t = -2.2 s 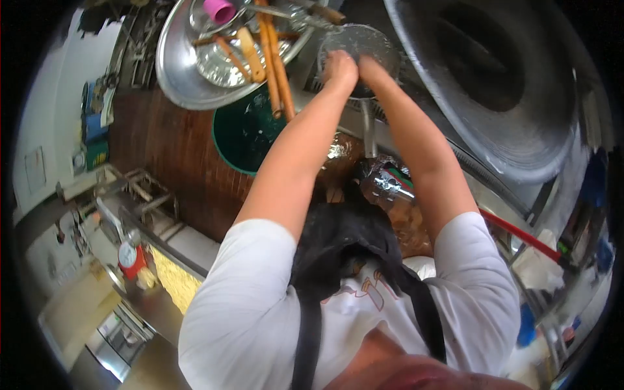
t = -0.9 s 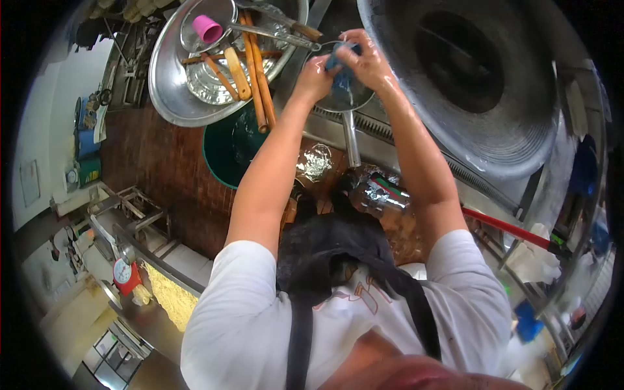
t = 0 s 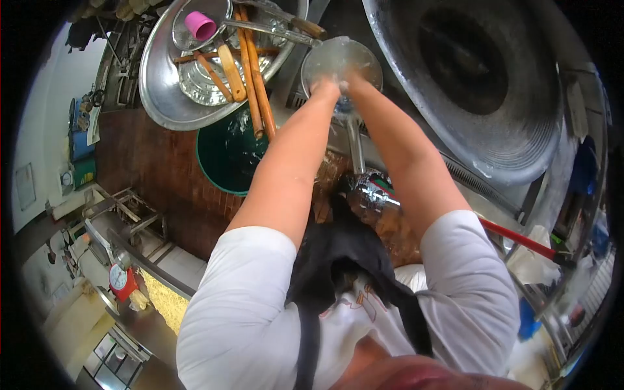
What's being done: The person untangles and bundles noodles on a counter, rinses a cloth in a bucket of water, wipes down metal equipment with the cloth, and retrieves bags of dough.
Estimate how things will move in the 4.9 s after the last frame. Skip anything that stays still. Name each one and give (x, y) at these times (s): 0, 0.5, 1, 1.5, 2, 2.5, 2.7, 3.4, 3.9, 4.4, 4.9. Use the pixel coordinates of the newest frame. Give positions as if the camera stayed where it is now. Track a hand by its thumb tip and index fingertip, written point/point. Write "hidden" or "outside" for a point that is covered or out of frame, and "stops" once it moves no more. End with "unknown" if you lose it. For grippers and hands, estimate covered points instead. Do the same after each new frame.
blue cloth: (343, 101) (361, 35) (352, 42) (362, 61) (354, 63) (347, 66) (344, 67) (181, 258) (173, 266) (141, 265) (112, 232)
steel dipper pot with handle: (341, 75) (341, 75) (341, 75) (341, 75) (341, 75) (341, 75) (341, 75) (341, 91) (332, 92) (360, 96) (114, 223)
left hand: (334, 75)/(327, 69) (343, 65)/(338, 48) (307, 22)/(331, 22) (373, 51)/(373, 27) (366, 40)/(369, 42) (371, 51)/(366, 41) (349, 35)/(327, 8) (164, 261)/(154, 258) (158, 269)/(150, 267) (133, 267)/(127, 265) (107, 235)/(105, 231)
right hand: (334, 72)/(339, 69) (391, 16)/(396, 5) (363, 57)/(369, 28) (390, 43)/(362, 40) (337, 100)/(344, 101) (312, 104)/(296, 95) (350, 125)/(361, 100) (349, 156)/(347, 146) (358, 166)/(343, 157) (371, 131)/(379, 128) (93, 145)/(90, 137)

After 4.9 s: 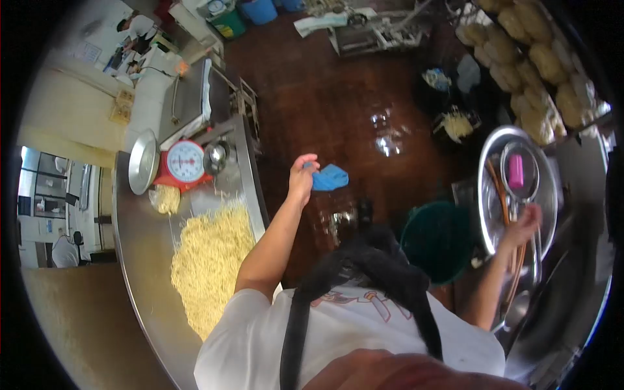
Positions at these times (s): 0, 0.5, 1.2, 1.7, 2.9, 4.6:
blue cloth: (330, 177) (256, 90) (256, 13) outside outside outside
left hand: (314, 167)/(315, 157) (238, 85)/(247, 85) (249, 15)/(249, 16) (230, 1)/(227, 3) outside outside
right hand: (523, 211)/(528, 206) (262, 86)/(249, 75) (258, 9)/(259, 10) outside outside outside

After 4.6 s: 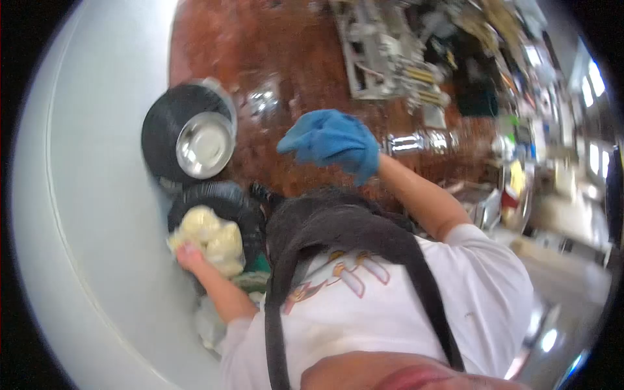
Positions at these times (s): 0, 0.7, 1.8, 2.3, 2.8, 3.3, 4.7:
blue cloth: (333, 142) (480, 195) (525, 194) (533, 161) (536, 160) (537, 157) (539, 161)
clear plastic bag of dough portions: (210, 241) (350, 224) (512, 139) (519, 126) (526, 120) (528, 127) (525, 166)
left hand: (179, 245)/(179, 238) (323, 228)/(322, 236) (523, 123)/(521, 125) (528, 119)/(526, 118) (533, 111)/(532, 112) (535, 121)/(534, 121) (535, 172)/(535, 170)
right hand: (314, 158)/(300, 146) (481, 188)/(475, 183) (525, 190)/(524, 190) (533, 161)/(532, 161) (534, 155)/(534, 156) (537, 155)/(537, 155) (539, 162)/(538, 162)

